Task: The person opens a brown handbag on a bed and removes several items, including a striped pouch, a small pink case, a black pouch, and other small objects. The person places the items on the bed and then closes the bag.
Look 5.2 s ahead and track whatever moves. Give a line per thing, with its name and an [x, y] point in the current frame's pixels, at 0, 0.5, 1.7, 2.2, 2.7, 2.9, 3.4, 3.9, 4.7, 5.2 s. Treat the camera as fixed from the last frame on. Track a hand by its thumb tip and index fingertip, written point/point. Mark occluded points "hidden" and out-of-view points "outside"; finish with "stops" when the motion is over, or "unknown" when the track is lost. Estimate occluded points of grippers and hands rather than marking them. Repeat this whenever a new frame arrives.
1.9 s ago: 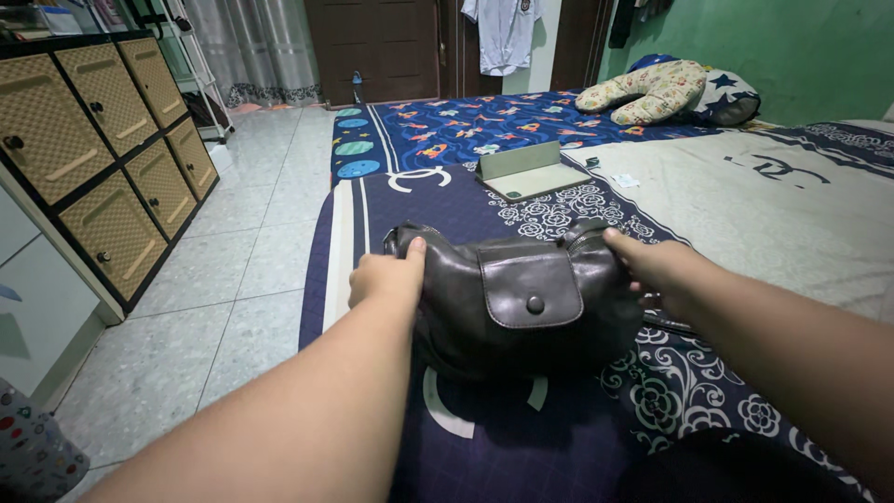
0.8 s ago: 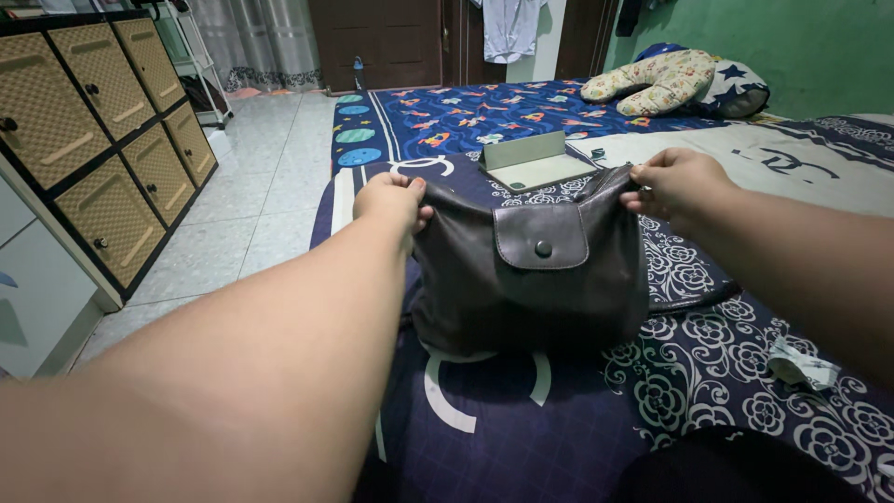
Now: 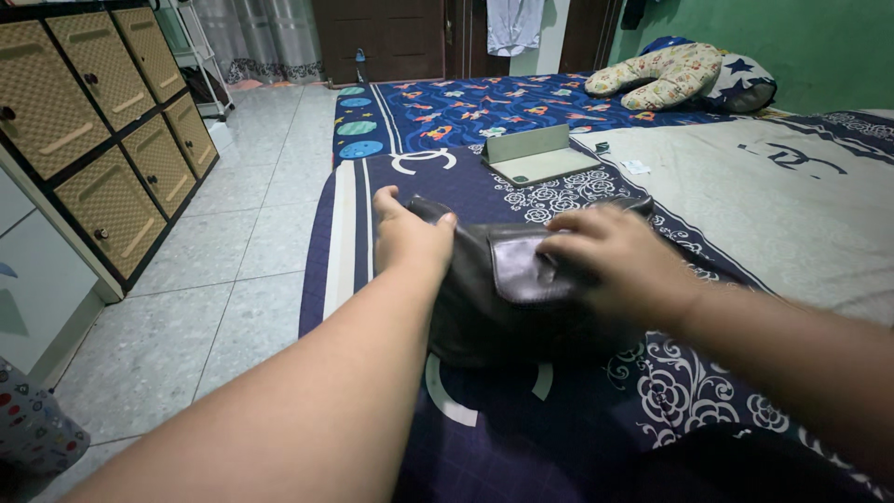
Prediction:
dark brown leather handbag: [524, 291] [549, 289] [602, 284] [604, 291] [556, 283] [539, 284] [538, 294] [539, 314] stops
left hand: [449, 219]/[384, 193] [448, 236]/[435, 183] [642, 167]/[615, 164] [631, 186]/[634, 180] [480, 224]/[466, 214] [424, 186]/[415, 177] [464, 208]/[477, 200] [487, 286]/[466, 250] [468, 241]/[456, 202] [471, 233]/[438, 207]
right hand: [549, 288]/[537, 239] [587, 198]/[581, 177] [635, 162]/[632, 175] [641, 163]/[637, 175] [672, 175]/[674, 188] [677, 174]/[678, 187] [570, 212]/[575, 206] [565, 312]/[565, 231] [521, 268]/[520, 264] [596, 210]/[601, 195]

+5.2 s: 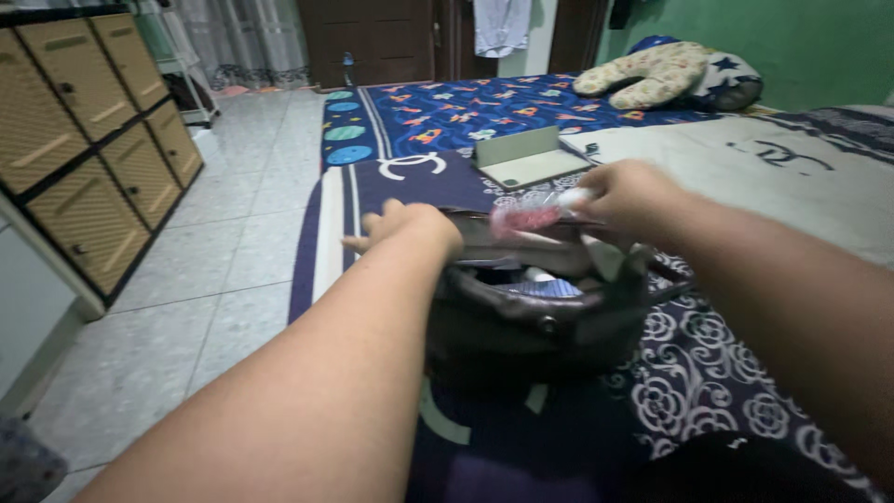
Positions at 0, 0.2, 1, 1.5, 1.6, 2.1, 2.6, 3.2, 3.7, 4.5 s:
small red spray bottle with white cap: [538, 215] [716, 206] hidden hidden hidden [747, 310] stops
white charger with coiled cable: hidden hidden hidden hidden hidden [668, 153] [822, 319] [800, 325] [777, 331] [777, 331]
flat white packet with blue label: hidden hidden hidden hidden hidden hidden hidden [558, 220] [776, 258] hidden
left hand: [454, 242]/[421, 217] [498, 225]/[507, 212] [546, 301]/[516, 282] [522, 310]/[510, 298] [524, 311]/[511, 294] [523, 307]/[514, 297] [508, 302]/[500, 284] [535, 203]/[556, 192] [522, 258]/[510, 264] [518, 296]/[507, 297]
right hand: [581, 214]/[585, 198] [735, 222]/[728, 236] [574, 239]/[558, 235] [524, 288]/[523, 262] [524, 283]/[524, 261] [677, 128]/[654, 133] [794, 309]/[800, 298] [585, 219]/[574, 174] [801, 307]/[790, 301] [573, 245]/[547, 240]

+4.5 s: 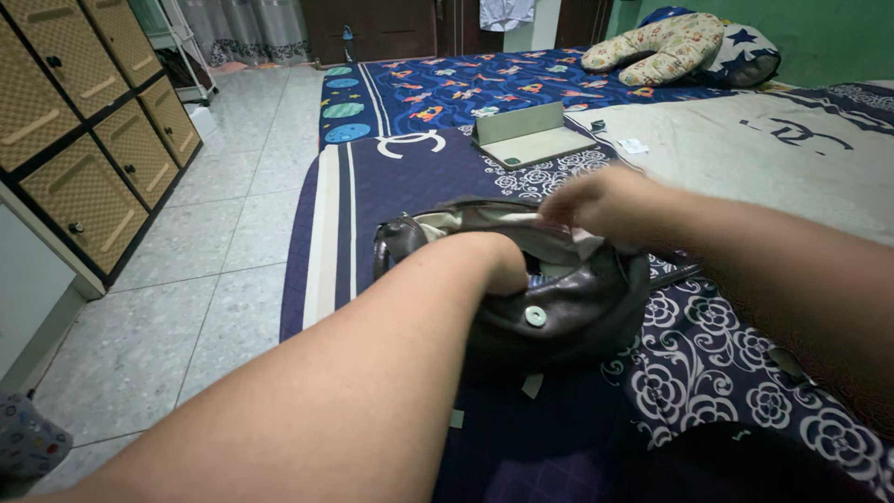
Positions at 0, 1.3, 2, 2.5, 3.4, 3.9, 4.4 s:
dark brown leather handbag: [528, 307] [538, 308] [536, 310] [526, 311] [518, 307] [533, 311] [529, 328]
pale pink ribbed wallet with keychain: hidden [741, 225] [701, 247] stops
small brown glass bottle: hidden hidden hidden hidden [723, 204] [742, 223] [772, 254]
blue and white striped pouch: [535, 281] [535, 281] [535, 281] [535, 281] [535, 281] [535, 281] [496, 299]
left hand: [520, 278]/[509, 278] [522, 300]/[510, 297] [519, 298]/[511, 300] [516, 300]/[510, 294] [543, 291]/[509, 280] [547, 313]/[510, 302] [487, 277]/[483, 276]
right hand: [578, 225]/[550, 219] [741, 259]/[732, 264] [667, 169]/[656, 166] [498, 286]/[485, 271] [709, 208]/[711, 218] [723, 217]/[758, 214] [537, 329]/[508, 290]

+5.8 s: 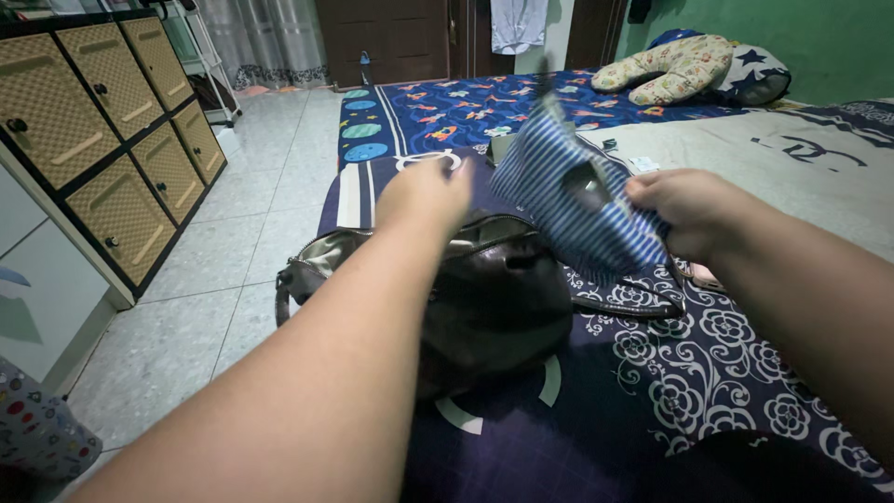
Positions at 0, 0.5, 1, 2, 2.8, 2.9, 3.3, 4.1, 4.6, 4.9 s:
blue and white striped pouch: [580, 196] [539, 292] [536, 291] [530, 326] [515, 324] [517, 327] [523, 326] [539, 320] [542, 328] [543, 340]
small pink rounded case: hidden hidden hidden hidden [514, 292] [514, 292] [517, 261] [711, 298] [705, 302] [701, 306]
round teal compact: hidden hidden hidden hidden hidden hidden hidden [535, 318] [535, 318] [555, 279]
left hand: [471, 166]/[447, 172] [477, 196]/[490, 217] [462, 199]/[473, 218] [492, 228]/[499, 219] [492, 245]/[499, 230] [498, 265]/[509, 245] [494, 259]/[500, 232] [496, 265]/[517, 259] [518, 290]/[522, 256] [528, 289]/[518, 243]
right hand: [625, 180]/[611, 189] [517, 224]/[522, 226] [627, 302]/[633, 311] [561, 348]/[562, 287] [520, 318]/[514, 268] [512, 329]/[519, 291] [516, 289]/[534, 266] [736, 323]/[728, 330] [676, 254]/[689, 241] [534, 320]/[533, 314]

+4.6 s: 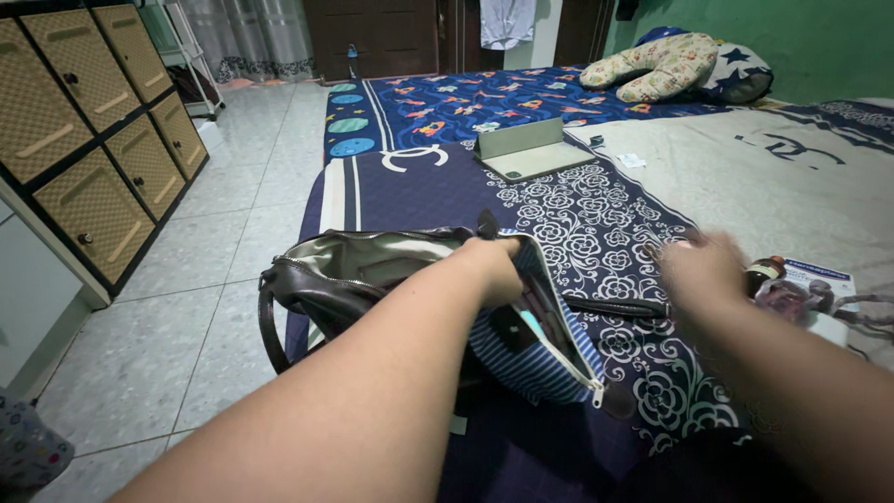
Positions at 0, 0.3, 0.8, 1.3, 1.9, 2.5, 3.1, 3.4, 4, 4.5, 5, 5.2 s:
blue and white striped pouch: [538, 328] [539, 339] [563, 266] [567, 281] [564, 293] [560, 297] [568, 293] [572, 293] [560, 298] [559, 288] [569, 293] [566, 292]
round teal compact: [529, 320] [550, 279] [587, 203] [759, 273] [755, 274] stops
short pink cosmetic stick: hidden hidden hidden hidden hidden hidden [664, 265] [675, 283] [666, 280] [653, 274] stops
long pink cosmetic pencil: hidden hidden hidden hidden hidden hidden hidden hidden hidden [613, 191] [664, 268] [663, 266]
left hand: [513, 289]/[517, 254] [524, 287]/[513, 240] [522, 250]/[493, 206] [541, 261]/[496, 217] [557, 268]/[524, 222] [553, 274]/[524, 237] [547, 274]/[530, 244] [548, 279]/[539, 252] [539, 275]/[543, 251] [510, 251]/[510, 223] [524, 254]/[522, 221] [523, 256]/[522, 219]
right hand: [673, 251]/[686, 238] [530, 320]/[528, 313] [601, 208]/[601, 182] [765, 288]/[781, 261] [588, 290]/[569, 280] [574, 285]/[566, 284] [657, 239]/[661, 251] [665, 257]/[674, 259] [543, 269]/[534, 254] [644, 146]/[637, 143] [671, 260]/[657, 239] [583, 238]/[563, 238]

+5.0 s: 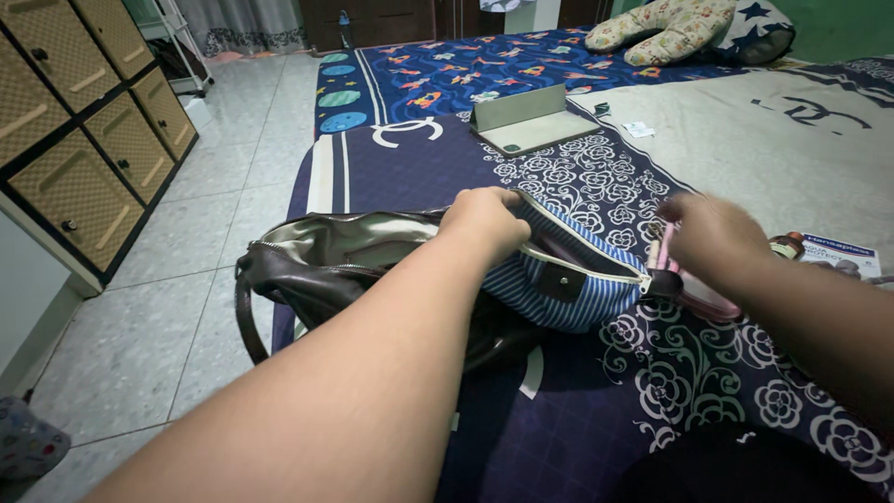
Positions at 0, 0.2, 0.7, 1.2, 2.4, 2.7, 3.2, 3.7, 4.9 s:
pink tube with white tip: hidden hidden hidden hidden hidden [571, 203] [658, 245] hidden hidden
left hand: [518, 234]/[516, 199] [517, 236]/[516, 196] [507, 234]/[513, 208] [501, 232]/[501, 194] [512, 240]/[516, 208] [515, 230]/[518, 207] [517, 233]/[514, 204] [519, 238]/[519, 208] [510, 234]/[504, 199]
right hand: [673, 235]/[659, 213] [580, 215]/[559, 216] [533, 244]/[530, 234] [678, 223]/[685, 210] [571, 273]/[547, 270] [593, 181]/[595, 167] [678, 268]/[658, 248] [579, 233]/[550, 234] [640, 270]/[619, 260]

